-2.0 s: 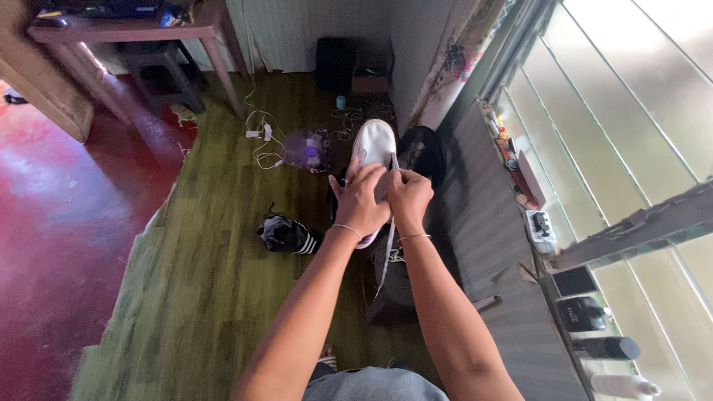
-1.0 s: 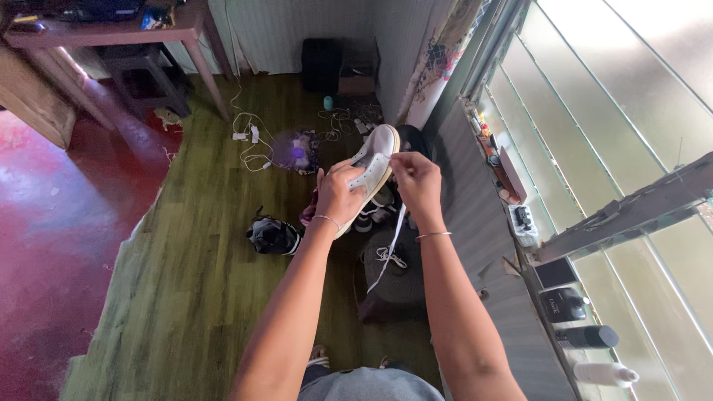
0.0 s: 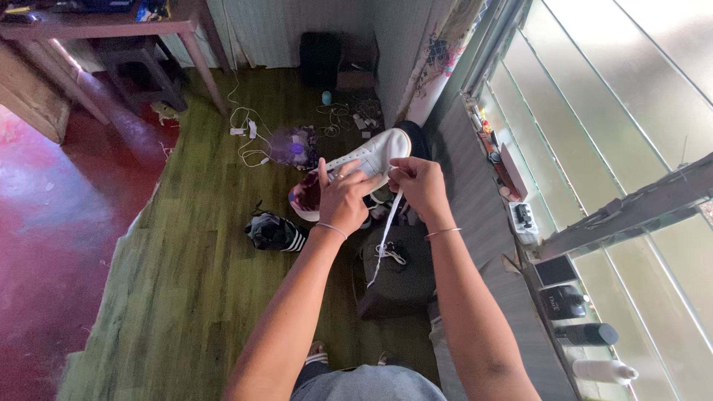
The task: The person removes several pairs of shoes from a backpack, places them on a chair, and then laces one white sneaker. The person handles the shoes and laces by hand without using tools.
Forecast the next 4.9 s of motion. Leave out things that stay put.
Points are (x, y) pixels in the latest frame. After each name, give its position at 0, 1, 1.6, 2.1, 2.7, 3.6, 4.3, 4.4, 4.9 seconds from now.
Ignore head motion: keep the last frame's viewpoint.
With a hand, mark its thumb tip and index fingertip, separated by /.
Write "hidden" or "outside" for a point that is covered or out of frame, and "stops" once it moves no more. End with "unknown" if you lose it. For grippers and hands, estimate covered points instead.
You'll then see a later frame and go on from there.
white sneaker with pink patterned lining: (350, 170) (341, 176) (345, 181) (360, 177) (364, 172) (347, 180) (350, 187) (350, 188) (359, 203)
white shoelace: (389, 223) (379, 224) (381, 225) (394, 229) (395, 230) (382, 224) (381, 239) (375, 233) (392, 227)
left hand: (358, 193)/(380, 179) (351, 200)/(368, 187) (354, 205)/(369, 187) (354, 197)/(365, 181) (361, 193)/(372, 176) (357, 205)/(374, 191) (367, 214)/(372, 211) (367, 214)/(372, 212) (373, 228)/(381, 220)
right hand: (393, 169)/(391, 164) (380, 179)/(383, 170) (382, 181)/(386, 174) (394, 170)/(390, 169) (386, 168)/(390, 164) (385, 185)/(388, 172) (382, 202)/(385, 203) (382, 194)/(388, 194) (406, 176)/(403, 180)

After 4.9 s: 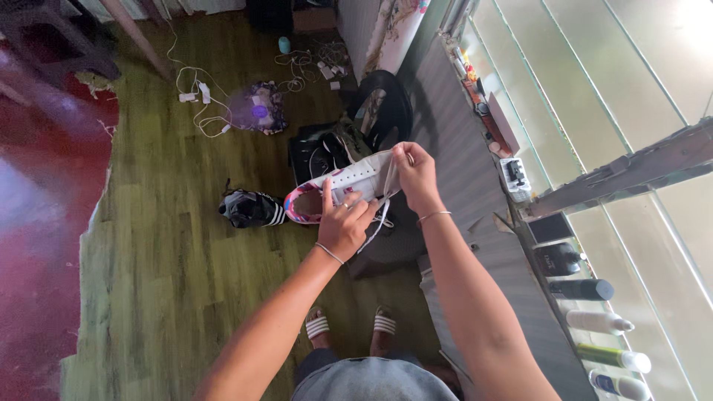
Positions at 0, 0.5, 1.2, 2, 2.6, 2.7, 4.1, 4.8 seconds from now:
white sneaker with pink patterned lining: (348, 185) (359, 179) (357, 173) (347, 152) (354, 171) (355, 176) (340, 173) (330, 147)
white shoelace: (385, 203) (380, 203) (381, 196) (391, 162) (375, 174) (372, 197) (330, 168) (330, 157)
left hand: (367, 211)/(375, 201) (355, 182)/(355, 147) (361, 180)/(340, 148) (349, 157)/(327, 126) (351, 151)/(332, 134) (350, 152)/(331, 138) (325, 166)/(319, 158) (321, 153)/(321, 154)
right hand: (394, 145)/(391, 149) (386, 136)/(385, 137) (379, 135)/(381, 134) (463, 64)/(454, 73) (394, 122)/(392, 116) (373, 139)/(373, 133) (331, 164)/(331, 156) (325, 164)/(330, 146)

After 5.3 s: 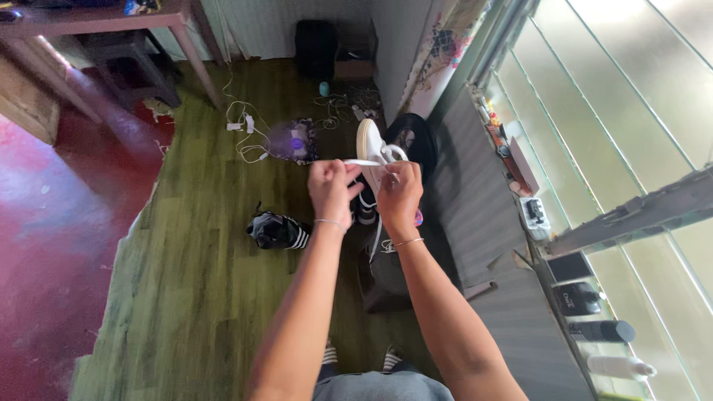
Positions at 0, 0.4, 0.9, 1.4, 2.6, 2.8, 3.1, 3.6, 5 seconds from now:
white sneaker with pink patterned lining: (377, 167) (399, 165) (421, 161) (433, 163) (368, 168) (363, 173) (351, 163) (325, 150) (309, 133)
white shoelace: (365, 163) (363, 155) (358, 158) (340, 158) (373, 176) (363, 193) (358, 212) (365, 162) (372, 176)
left hand: (338, 160)/(340, 163) (307, 147)/(309, 149) (271, 150)/(272, 152) (236, 148)/(235, 148) (367, 170)/(353, 128) (364, 174)/(350, 132) (364, 166)/(331, 123) (327, 155)/(295, 110) (309, 142)/(286, 90)
right hand: (387, 175)/(390, 168) (410, 171)/(416, 164) (430, 170)/(435, 165) (440, 172)/(446, 168) (377, 169)/(381, 166) (377, 168)/(377, 164) (369, 164)/(377, 165) (381, 174)/(388, 175) (410, 202)/(414, 198)

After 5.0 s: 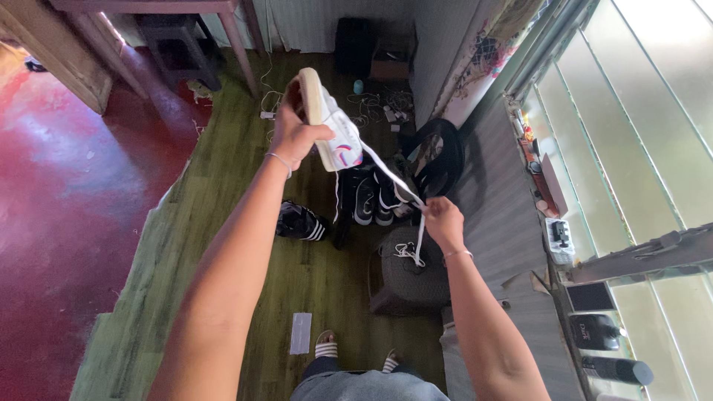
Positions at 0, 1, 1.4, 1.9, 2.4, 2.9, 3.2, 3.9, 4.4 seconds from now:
white sneaker with pink patterned lining: (331, 125) (350, 131) (349, 133) (360, 150) (372, 162) (393, 154) (391, 152) (407, 151) (416, 145)
white shoelace: (390, 176) (380, 192) (392, 189) (373, 192) (376, 202) (378, 155) (399, 138) (429, 157) (423, 193)
left hand: (331, 133)/(314, 79) (352, 141)/(333, 85) (350, 142)/(337, 81) (338, 152)/(359, 106) (359, 150)/(365, 125) (381, 165)/(372, 140) (371, 170)/(380, 157) (415, 209)/(413, 181) (417, 179)/(414, 175)
right hand: (425, 206)/(429, 202) (384, 158)/(385, 159) (392, 176)/(396, 176) (381, 165)/(397, 131) (396, 156)/(396, 148) (412, 161)/(414, 155) (410, 164)/(412, 155) (420, 170)/(426, 169) (434, 166)/(431, 173)

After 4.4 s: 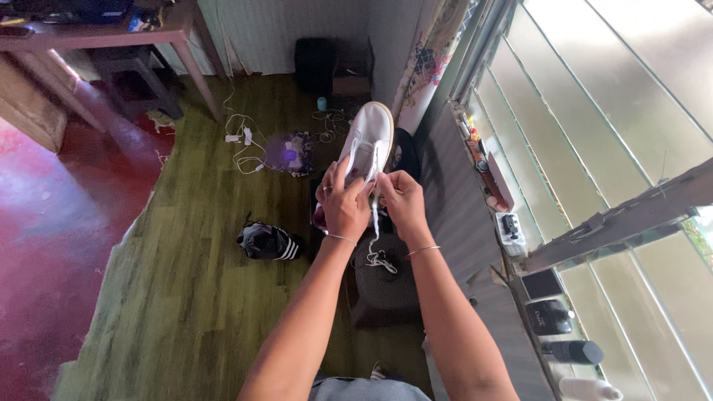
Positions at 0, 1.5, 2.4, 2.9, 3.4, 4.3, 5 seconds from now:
white sneaker with pink patterned lining: (362, 156) (269, 169) (238, 178) (259, 194) (297, 208) (336, 204) (351, 217)
white shoelace: (374, 200) (365, 187) (366, 176) (367, 221) (364, 211) (363, 208) (362, 197)
left hand: (366, 187)/(363, 185) (276, 191)/(278, 190) (242, 196)/(245, 192) (265, 209)/(266, 203) (296, 212)/(298, 206) (339, 214)/(346, 199) (352, 217)/(344, 192)
right hand: (381, 174)/(380, 182) (431, 189)/(428, 173) (480, 179)/(477, 175) (448, 194)/(444, 185) (421, 197)/(410, 197) (374, 198)/(370, 195) (370, 198)/(376, 196)

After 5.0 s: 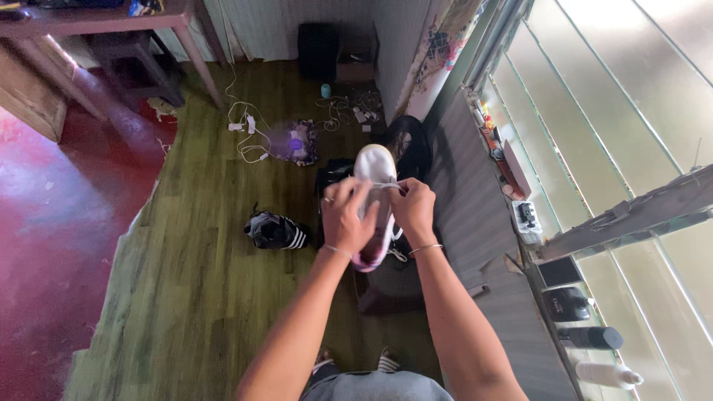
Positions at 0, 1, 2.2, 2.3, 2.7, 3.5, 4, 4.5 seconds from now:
white shoelace: (384, 186) (357, 214) (365, 211) (365, 216) (377, 254) (366, 228) (367, 230) (366, 220)
left hand: (376, 206)/(368, 181) (351, 186)/(348, 173) (350, 188)/(353, 188) (345, 188)/(348, 189) (346, 196)/(346, 193) (357, 198)/(346, 194) (357, 195)/(344, 191) (361, 194)/(352, 186)
right hand: (392, 186)/(398, 185) (403, 168)/(400, 161) (370, 180)/(367, 173) (369, 183)/(366, 175) (369, 184)/(369, 175) (373, 181)/(369, 173) (383, 174)/(383, 169) (374, 188)/(369, 180)

